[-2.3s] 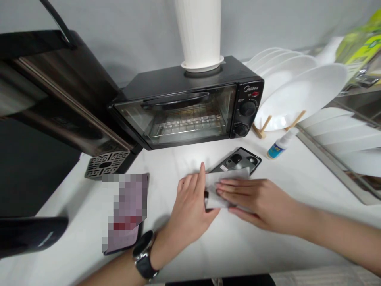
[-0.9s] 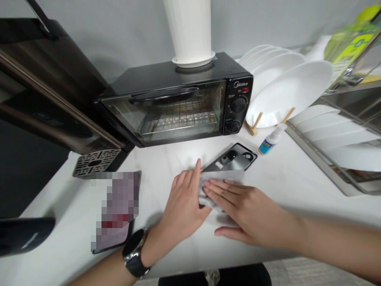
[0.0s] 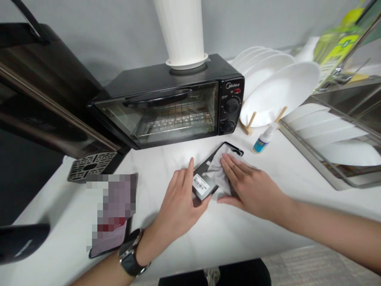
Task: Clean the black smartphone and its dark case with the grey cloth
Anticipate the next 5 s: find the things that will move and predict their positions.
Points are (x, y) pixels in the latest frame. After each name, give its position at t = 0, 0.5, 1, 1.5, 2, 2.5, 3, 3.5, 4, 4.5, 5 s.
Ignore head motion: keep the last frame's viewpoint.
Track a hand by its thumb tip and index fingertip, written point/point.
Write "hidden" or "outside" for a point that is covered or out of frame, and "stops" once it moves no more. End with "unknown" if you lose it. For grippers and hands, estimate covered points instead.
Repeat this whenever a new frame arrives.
grey cloth: (224, 170) (216, 180) (219, 166) (207, 192) (218, 167) (218, 175) (210, 187) (217, 165) (220, 167) (207, 184) (219, 161)
black smartphone: (213, 173) (222, 167) (214, 176) (220, 169) (214, 174) (216, 171) (218, 169) (212, 176) (210, 175) (218, 168) (211, 174)
right hand: (216, 202)/(217, 165) (209, 236)/(198, 180) (215, 198)/(221, 157) (213, 225)/(202, 195) (210, 199)/(213, 160) (214, 206)/(215, 165) (205, 247)/(193, 190) (209, 191)/(213, 154) (215, 197)/(218, 157) (206, 252)/(192, 186) (212, 193)/(216, 151)

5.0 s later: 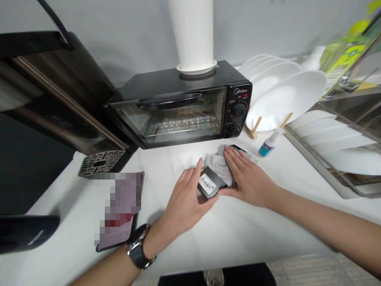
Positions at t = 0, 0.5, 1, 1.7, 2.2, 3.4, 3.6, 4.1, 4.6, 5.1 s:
grey cloth: (224, 164) (219, 180) (213, 184) (217, 179) (228, 160) (223, 172) (233, 161) (217, 180) (222, 162) (230, 162)
black smartphone: (215, 176) (224, 166) (223, 168) (226, 167) (216, 176) (222, 171) (218, 174) (225, 164) (218, 174) (216, 176)
left hand: (215, 196)/(205, 158) (211, 197)/(202, 158) (209, 197)/(201, 157) (212, 195)/(204, 156) (215, 196)/(203, 156) (211, 194)/(204, 158) (214, 194)/(206, 158) (207, 193)/(203, 158) (214, 194)/(206, 158) (212, 194)/(203, 159)
right hand: (216, 194)/(221, 153) (222, 221)/(214, 169) (211, 243)/(201, 180) (213, 225)/(204, 173) (218, 180)/(222, 146) (218, 216)/(217, 167) (220, 190)/(226, 152) (214, 240)/(204, 184) (207, 199)/(212, 157) (219, 201)/(222, 158)

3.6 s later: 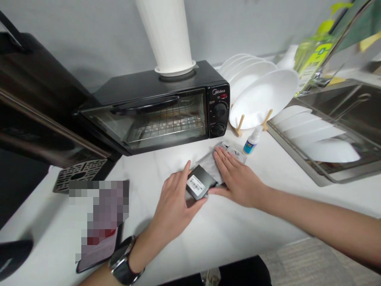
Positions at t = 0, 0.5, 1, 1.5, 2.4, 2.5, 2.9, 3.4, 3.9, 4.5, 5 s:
grey cloth: (219, 161) (204, 182) (208, 163) (216, 162) (219, 161) (217, 160) (201, 184) (212, 161) (203, 177) (199, 181) (209, 164)
black smartphone: (205, 176) (212, 165) (205, 176) (204, 177) (204, 177) (205, 177) (208, 169) (202, 177) (209, 167) (208, 167) (203, 175)
right hand: (208, 191)/(213, 153) (202, 244)/(190, 187) (195, 202)/(199, 158) (207, 202)/(208, 159) (206, 188)/(212, 153) (204, 185)/(211, 151) (202, 252)/(184, 196) (202, 187)/(204, 152) (208, 223)/(195, 177) (200, 242)/(182, 192) (201, 193)/(200, 155)

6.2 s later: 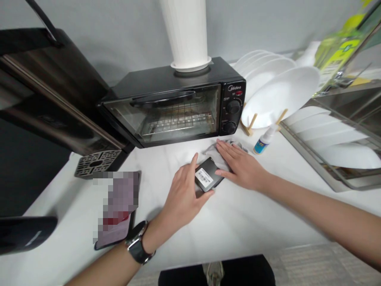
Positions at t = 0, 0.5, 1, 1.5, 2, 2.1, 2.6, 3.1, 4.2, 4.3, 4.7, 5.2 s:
grey cloth: (223, 156) (217, 160) (219, 154) (213, 171) (219, 155) (222, 160) (212, 172) (217, 156) (217, 200) (212, 200) (211, 204) (216, 187)
black smartphone: (213, 170) (213, 168) (211, 170) (218, 167) (211, 170) (212, 171) (222, 159) (211, 170) (227, 187) (228, 184) (225, 188) (219, 190)
left hand: (212, 190)/(199, 153) (210, 188)/(198, 153) (210, 189)/(198, 153) (209, 190)/(198, 154) (209, 188)/(197, 153) (208, 189)/(196, 154) (206, 191)/(196, 154) (211, 190)/(197, 153) (207, 218)/(187, 180) stops
right hand: (214, 175)/(214, 146) (210, 189)/(206, 155) (212, 185)/(211, 150) (209, 203)/(204, 159) (208, 193)/(209, 153) (208, 197)/(209, 154) (210, 204)/(205, 161) (209, 183)/(210, 151) (202, 235)/(201, 193) (207, 227)/(202, 190) (201, 242)/(195, 199) (206, 219)/(206, 181)

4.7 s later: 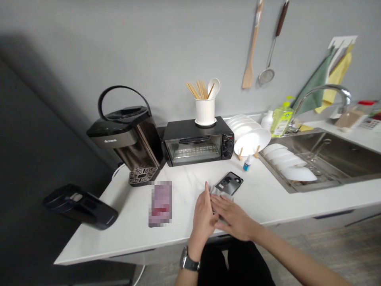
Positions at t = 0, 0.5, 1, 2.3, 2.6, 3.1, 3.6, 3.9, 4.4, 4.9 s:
grey cloth: (219, 197) (221, 188) (231, 180) (210, 203) (235, 173) (228, 179) (230, 179) (212, 197) (217, 189) (225, 181)
left hand: (216, 209)/(206, 183) (218, 208)/(205, 183) (220, 206)/(208, 184) (218, 201)/(217, 197) (223, 200)/(220, 193) (219, 199)/(218, 193) (219, 199)/(218, 190) (215, 206)/(218, 208) (215, 204)/(218, 199) (216, 200)/(217, 195)
right hand: (215, 220)/(210, 195) (217, 207)/(216, 185) (223, 196)/(223, 178) (218, 206)/(208, 194) (229, 179)/(225, 175) (224, 180)/(220, 177) (227, 180)/(223, 177) (206, 218)/(201, 197) (209, 208)/(207, 189) (217, 186)/(214, 185)

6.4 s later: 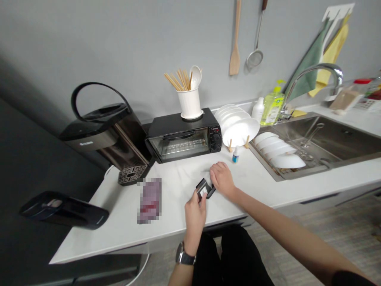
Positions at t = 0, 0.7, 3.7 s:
grey cloth: (213, 173) (197, 194) (206, 179)
black smartphone: (206, 186) (208, 178) hidden
right hand: (211, 173)/(209, 177) (201, 191)/(198, 189) (206, 177)/(204, 179)

